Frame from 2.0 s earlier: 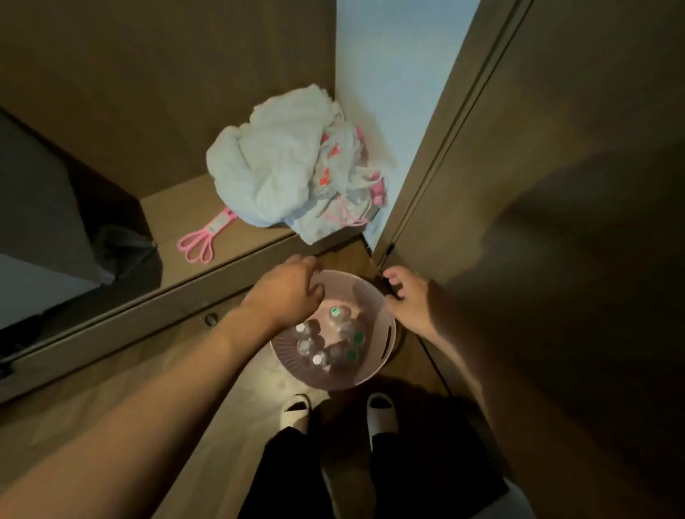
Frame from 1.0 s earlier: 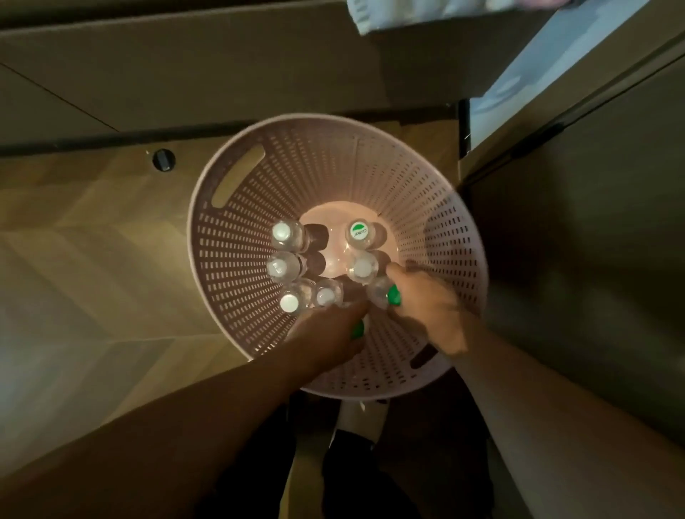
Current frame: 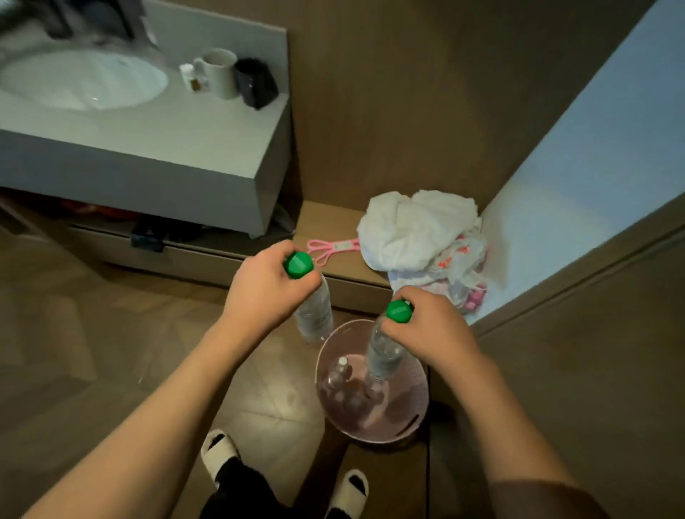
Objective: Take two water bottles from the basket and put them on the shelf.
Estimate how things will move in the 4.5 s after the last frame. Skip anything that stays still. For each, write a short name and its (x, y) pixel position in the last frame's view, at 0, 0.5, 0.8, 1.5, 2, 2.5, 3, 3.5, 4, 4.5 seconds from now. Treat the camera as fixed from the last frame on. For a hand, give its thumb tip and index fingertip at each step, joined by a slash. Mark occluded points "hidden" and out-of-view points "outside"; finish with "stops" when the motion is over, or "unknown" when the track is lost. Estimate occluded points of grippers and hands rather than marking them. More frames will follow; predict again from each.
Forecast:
clear water bottle with green cap: (311, 306) outside outside outside outside outside outside outside outside outside
clear water bottle with green cap: (387, 342) (117, 255) outside outside outside outside outside outside outside outside
left hand: (319, 271)/(308, 259) outside outside outside outside outside outside outside outside outside
right hand: (383, 324)/(394, 315) (79, 225)/(98, 213) outside outside outside outside outside outside outside outside

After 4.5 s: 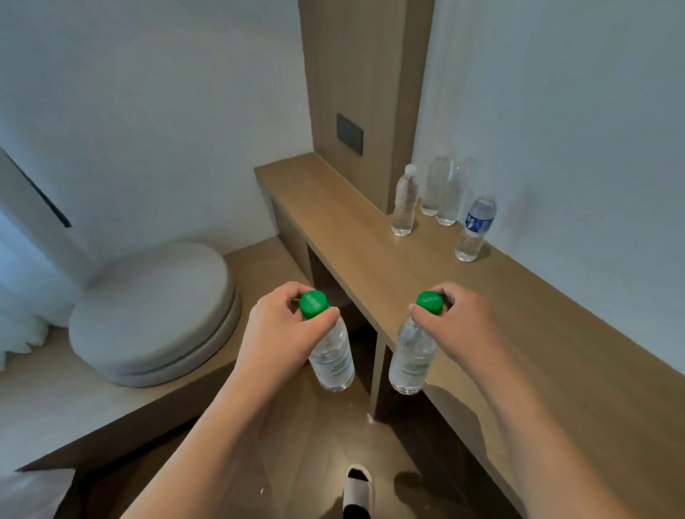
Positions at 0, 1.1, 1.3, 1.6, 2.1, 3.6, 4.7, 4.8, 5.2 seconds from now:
clear water bottle with green cap: (330, 348) (363, 175) (363, 178) (360, 164) hidden hidden hidden hidden hidden
clear water bottle with green cap: (414, 348) (416, 250) (411, 252) (411, 252) hidden hidden hidden hidden hidden
left hand: (339, 306)/(324, 300) (376, 175)/(370, 170) (373, 175)/(368, 170) (422, 183)/(433, 167) outside unknown
right hand: (408, 304)/(422, 306) (403, 191)/(413, 193) (402, 197)/(422, 192) (448, 214)/(480, 204) outside unknown

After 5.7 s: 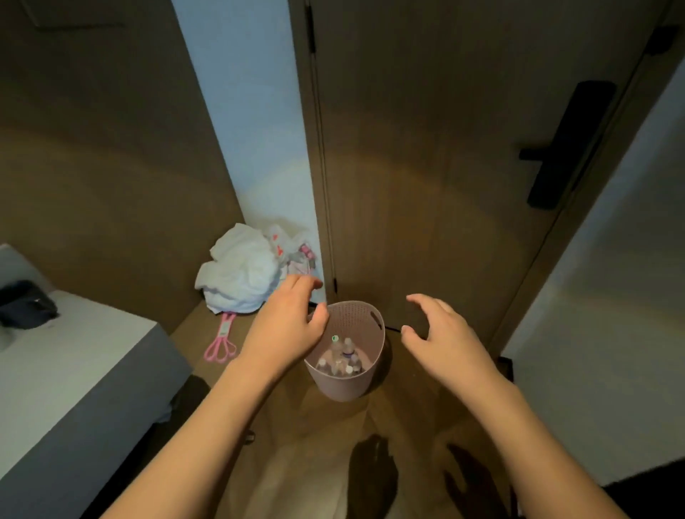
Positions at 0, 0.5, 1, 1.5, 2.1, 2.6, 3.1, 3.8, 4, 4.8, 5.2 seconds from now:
water bottle with white cap and red-white label: (323, 366) (323, 366) (323, 366) (323, 362) (324, 356) (314, 286) (323, 233) (216, 413) outside hidden hidden
water bottle with white cap and green logo: (336, 347) (336, 347) (336, 347) (336, 347) (336, 342) (332, 283) (342, 232) (214, 377) (127, 490) hidden hidden
left hand: (325, 300)/(321, 281) (315, 257)/(307, 253) (311, 247)/(296, 245) (324, 329)/(310, 333) (324, 359)/(315, 358) (315, 282)/(308, 288) (311, 222)/(304, 230) (177, 402)/(167, 427) outside unknown
right hand: (404, 321)/(408, 288) (356, 248)/(348, 236) (341, 249)/(329, 246) (333, 316)/(329, 315) (335, 339)/(331, 335) (330, 276)/(329, 272) (328, 220)/(328, 218) (189, 374)/(180, 368) (77, 499)/(66, 490) unknown

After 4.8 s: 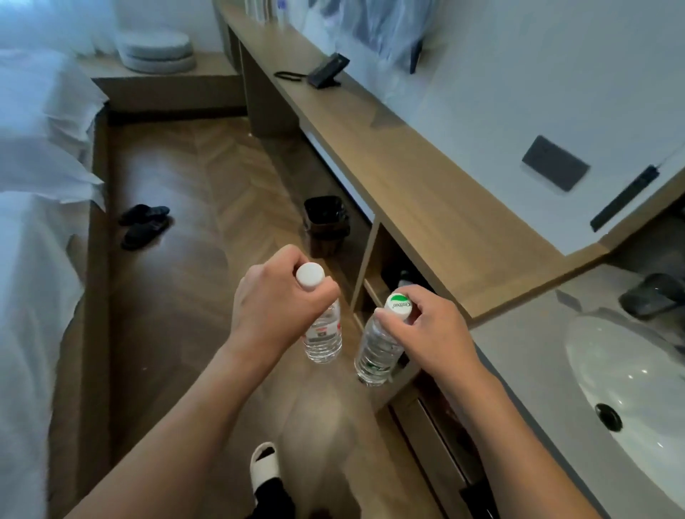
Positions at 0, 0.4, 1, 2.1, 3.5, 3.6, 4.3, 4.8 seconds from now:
water bottle with white cap and red-white label: (320, 321) (219, 170) (166, 62) outside outside outside outside outside
water bottle with white cap and green logo: (381, 344) (276, 189) (207, 77) outside outside outside outside outside
left hand: (331, 280)/(310, 280) (231, 148)/(217, 145) (171, 45)/(158, 41) outside outside outside outside outside
right hand: (375, 311)/(385, 306) (274, 170)/(284, 170) (201, 62)/(209, 63) outside outside outside outside outside

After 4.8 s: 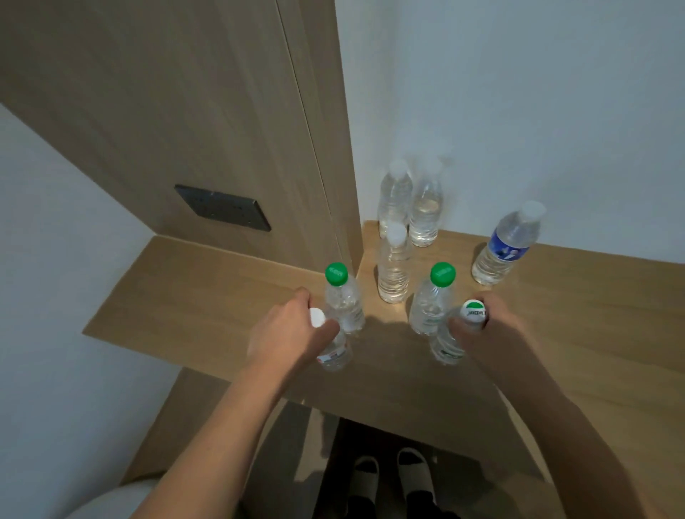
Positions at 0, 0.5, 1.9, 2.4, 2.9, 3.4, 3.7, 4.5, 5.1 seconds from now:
water bottle with white cap and red-white label: (330, 342) (311, 332) hidden hidden hidden hidden hidden hidden hidden
water bottle with white cap and green logo: (455, 336) (458, 352) hidden hidden hidden hidden hidden hidden hidden
left hand: (331, 319)/(311, 314) (415, 309)/(415, 274) unknown
right hand: (452, 320)/(465, 315) (543, 381)/(569, 342) unknown

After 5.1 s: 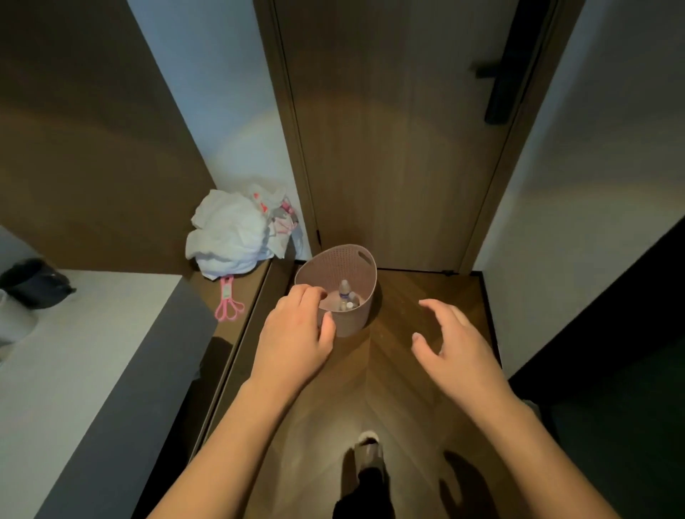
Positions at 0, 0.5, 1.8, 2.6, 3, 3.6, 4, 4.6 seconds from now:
water bottle with blue label: hidden hidden (350, 295) (325, 210) (319, 191) outside hidden hidden
water bottle with blue label: (346, 293) (346, 293) (343, 285) (340, 201) (331, 172) (248, 451) outside hidden
left hand: (329, 311)/(324, 292) (348, 179)/(343, 175) (353, 293)/(341, 295) (325, 206)/(318, 211) (300, 182)/(297, 190) outside unknown
right hand: (412, 331)/(419, 295) (412, 198)/(412, 183) (349, 290)/(341, 288) (341, 211)/(335, 208) (318, 186)/(315, 180) (216, 480)/(195, 462) unknown

